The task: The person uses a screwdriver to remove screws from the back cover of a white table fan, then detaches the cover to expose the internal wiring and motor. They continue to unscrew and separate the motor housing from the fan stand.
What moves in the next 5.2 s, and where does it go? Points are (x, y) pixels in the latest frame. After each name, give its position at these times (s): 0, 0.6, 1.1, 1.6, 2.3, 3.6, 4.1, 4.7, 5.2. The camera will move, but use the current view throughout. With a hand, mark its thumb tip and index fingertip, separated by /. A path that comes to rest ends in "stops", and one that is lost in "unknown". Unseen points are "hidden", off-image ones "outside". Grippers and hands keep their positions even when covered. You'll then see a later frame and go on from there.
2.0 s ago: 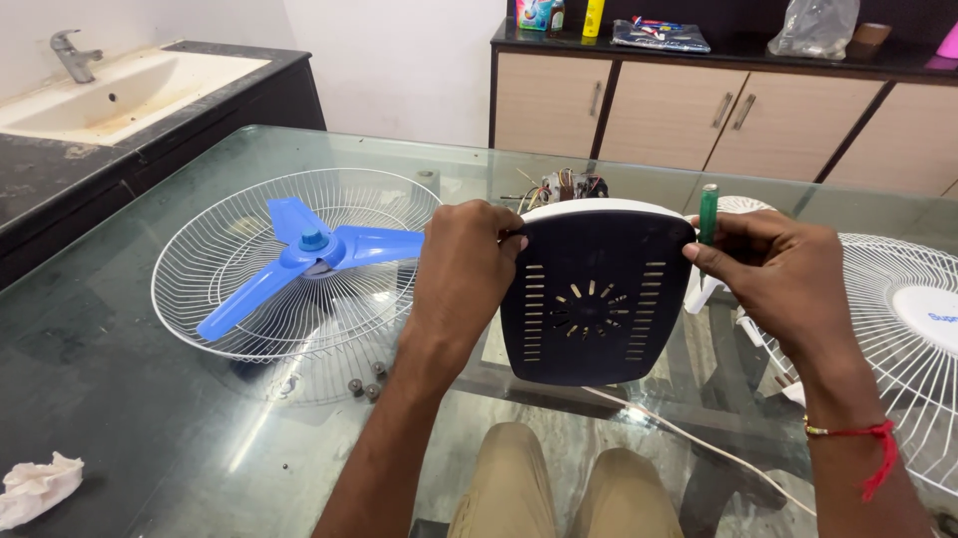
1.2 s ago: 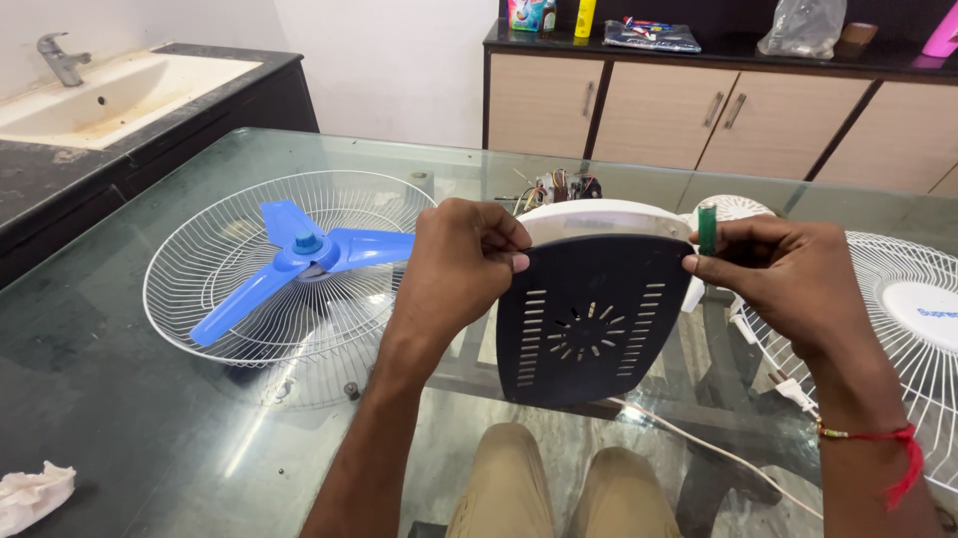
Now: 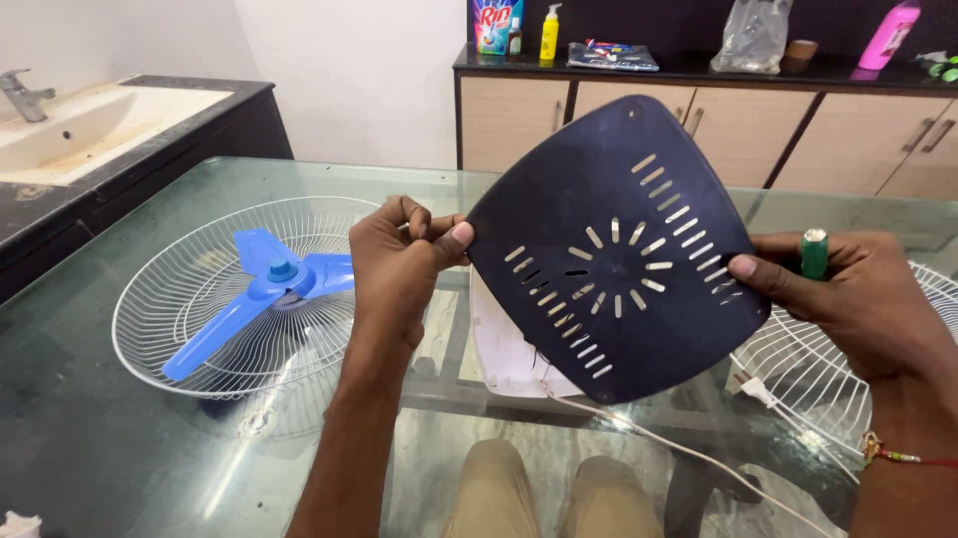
black vented base cover: (618, 251) (759, 254) (864, 291) (898, 318) (885, 334) (872, 328) stops
white fan stand with base and motor: (512, 347) (550, 300) (566, 306) (570, 306) (565, 306) (559, 306) (562, 307) (548, 318) (493, 346)
green screwdriver: (814, 257) outside outside outside outside (899, 300) (692, 281) (675, 281) (636, 337)
left hand: (465, 229)/(426, 237) (493, 226)/(457, 176) (516, 245)/(511, 218) (518, 249)/(510, 220) (513, 251)/(506, 222) (507, 248)/(502, 219) (499, 227)/(505, 236) (474, 220)/(482, 269) (437, 244)/(447, 260)
right hand: (741, 266)/(740, 252) (882, 248)/(873, 250) outside outside outside (826, 327)/(887, 286) (647, 282)/(645, 250) (632, 281)/(628, 274) (580, 344)/(566, 318)

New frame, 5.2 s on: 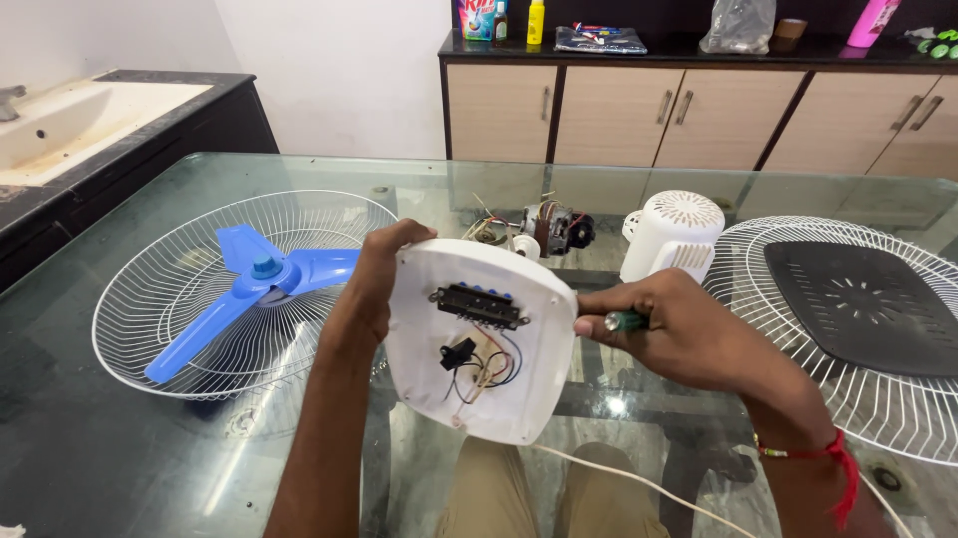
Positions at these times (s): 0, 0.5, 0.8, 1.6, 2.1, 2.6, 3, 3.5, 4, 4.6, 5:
white fan stand with base and motor: (482, 335) (467, 355) (473, 361) (470, 363) (470, 368) (471, 372) (470, 371) (477, 379) (499, 385) stops
green screwdriver: (626, 321) (611, 368) (615, 298) (631, 295) (689, 268) (705, 248) (581, 337) (557, 367) (573, 387) (581, 375) (731, 286)
left hand: (422, 233)/(433, 250) (413, 240)/(428, 254) (422, 247)/(441, 260) (414, 255)/(436, 265) (410, 259)/(432, 269) (415, 260)/(435, 267) (419, 256)/(440, 263) (429, 259)/(448, 269) (438, 246)/(453, 258) (531, 266)/(529, 244) (621, 431)/(604, 337)
right hand: (569, 330)/(555, 305) (570, 381)/(536, 354) (598, 330)/(573, 279) (623, 299)/(621, 272) (657, 263)/(732, 220) (675, 241)/(746, 214) (558, 346)/(545, 309) (539, 373)/(529, 330) (562, 413)/(541, 360) (561, 401)/(554, 352) (674, 300)/(685, 271)

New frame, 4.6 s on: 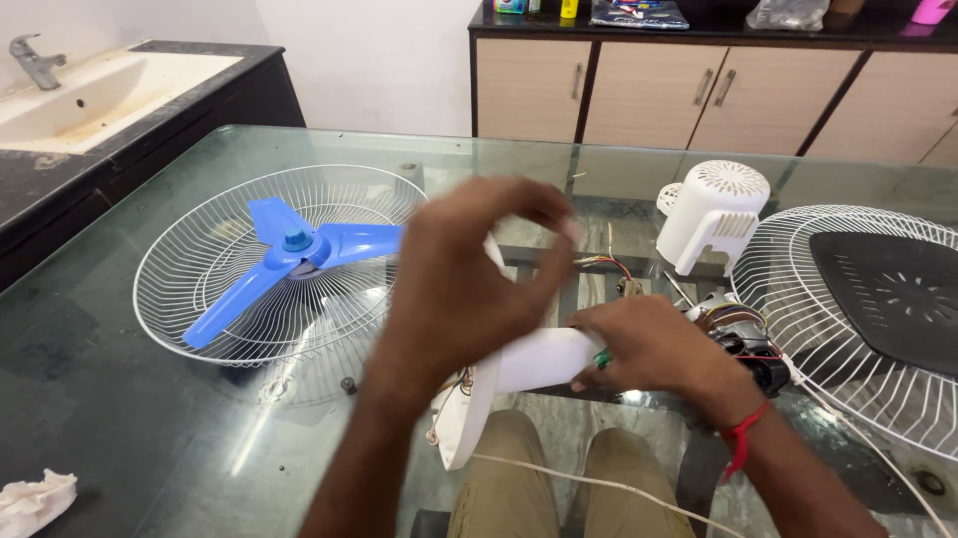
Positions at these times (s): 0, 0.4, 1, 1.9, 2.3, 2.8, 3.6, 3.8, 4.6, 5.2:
white fan stand with base and motor: (516, 363) (512, 363) (496, 358) (488, 364) (488, 365) (488, 378) (487, 365) (486, 364) (480, 348) (468, 352)
green screwdriver: (602, 359) (765, 272) (763, 300) (793, 336) (794, 312) (781, 313) (757, 328) (757, 327) (753, 332) (751, 342)
left hand: (560, 240)/(558, 218) (641, 416)/(628, 320) (576, 388)/(561, 328) (581, 433)/(569, 373) (580, 423)/(579, 368) (581, 406)/(581, 371) (577, 410)/(574, 382) (581, 412)/(572, 381) (583, 417)/(587, 372) (579, 426)/(584, 385)
right hand: (580, 384)/(574, 335) (703, 285)/(715, 256) (718, 319)/(733, 316) (771, 384)/(788, 367) (756, 342)/(767, 323) (749, 337)/(751, 315) (736, 354)/(739, 330) (734, 353)/(737, 330) (731, 355)/(735, 336) (731, 365)/(737, 347)

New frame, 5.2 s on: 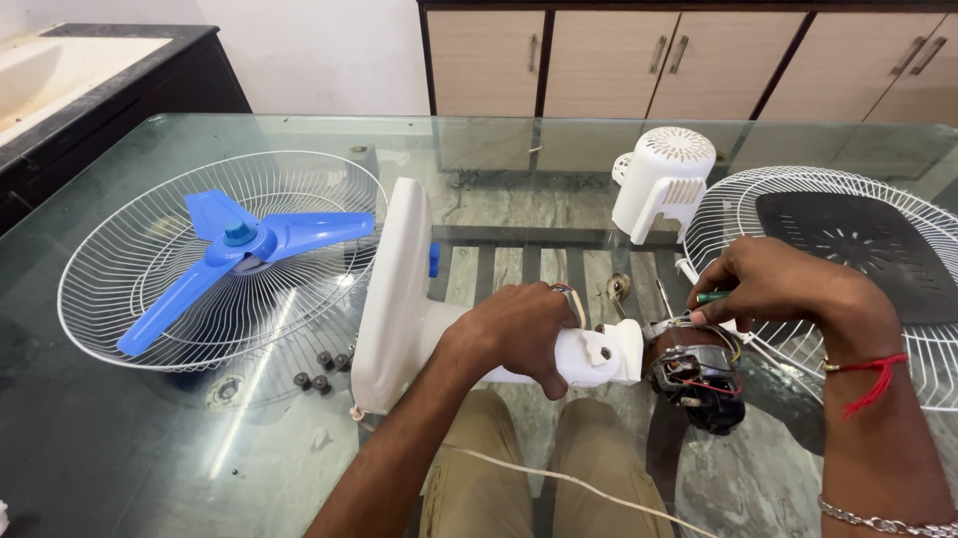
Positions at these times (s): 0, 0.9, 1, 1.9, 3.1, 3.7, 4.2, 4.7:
white fan stand with base and motor: (434, 329) (427, 346) (418, 352) (454, 387) (453, 394) (457, 396) (466, 398) (465, 395)
green screwdriver: (711, 297) (709, 245) (707, 248) (630, 315) (666, 335) (648, 351) (626, 346) (635, 352)
left hand: (549, 393)/(552, 353) (532, 411)/(533, 370) (527, 417)/(528, 374) (516, 409)/(480, 363) (521, 415)/(486, 365) (526, 413)/(493, 368) stops
right hand: (692, 321)/(698, 304) (694, 262)/(692, 240) (701, 259)/(692, 236) (638, 317)/(626, 303) (676, 333)/(676, 316) (649, 355)/(645, 335) (641, 346)/(628, 326) (643, 371)/(633, 339)

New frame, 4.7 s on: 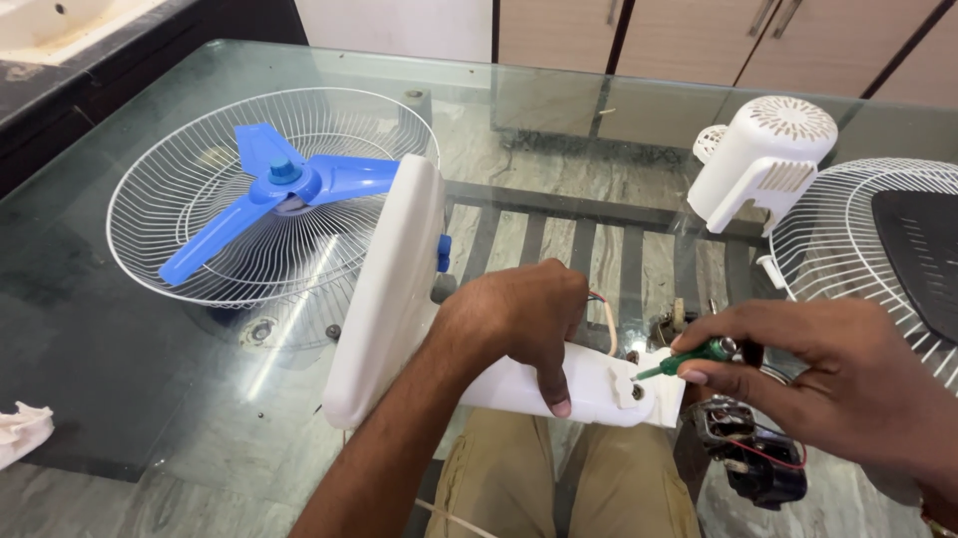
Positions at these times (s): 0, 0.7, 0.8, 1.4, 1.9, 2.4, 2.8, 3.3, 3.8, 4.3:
green screwdriver: (686, 360) (701, 373) (698, 381) (678, 368) (682, 366) (684, 369) (687, 364) (685, 368) (675, 368) (677, 371)
right hand: (693, 384)/(684, 345) (710, 399)/(691, 371) (712, 402)/(693, 372) (701, 385)/(682, 355) (703, 386)/(684, 353) (703, 388)/(685, 359) (692, 390)/(681, 346) (679, 391)/(693, 362) (677, 393)/(662, 366) (688, 387)/(657, 360)

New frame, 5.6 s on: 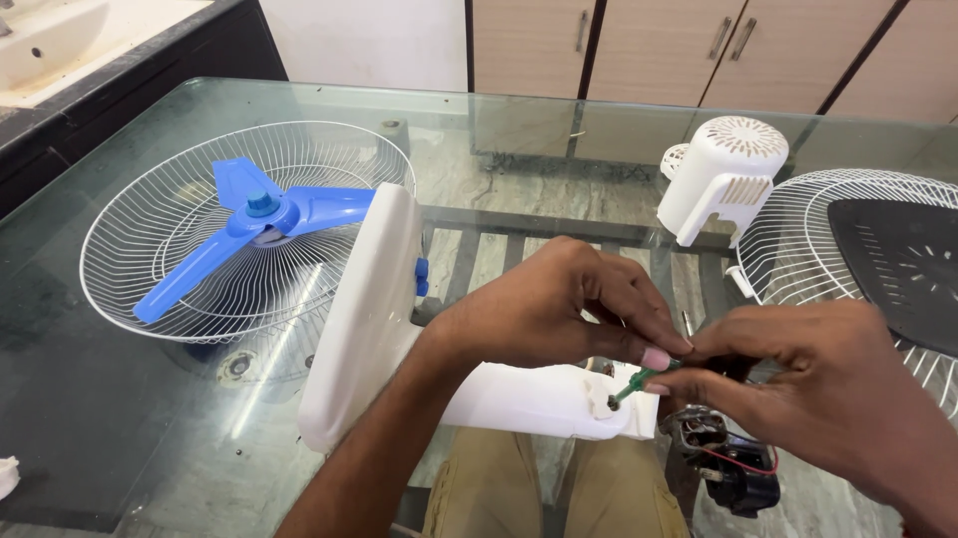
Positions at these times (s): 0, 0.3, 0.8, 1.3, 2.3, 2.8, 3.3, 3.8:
green screwdriver: (641, 380) (641, 384) (647, 377) (654, 364) (656, 376) (664, 387) (668, 382) (663, 389)
left hand: (658, 366)/(682, 345) (667, 376)/(678, 349) (664, 365)/(684, 343) (631, 378)/(655, 331) (552, 427)/(543, 380) (535, 438)/(529, 391) (612, 422)/(616, 351) (638, 402)/(663, 372)
right hand: (658, 388)/(667, 356) (674, 389)/(669, 365) (664, 396)/(670, 361) (685, 384)/(655, 346) (682, 388)/(677, 349) (702, 393)/(686, 374) (693, 404)/(687, 367) (685, 402)/(668, 374)

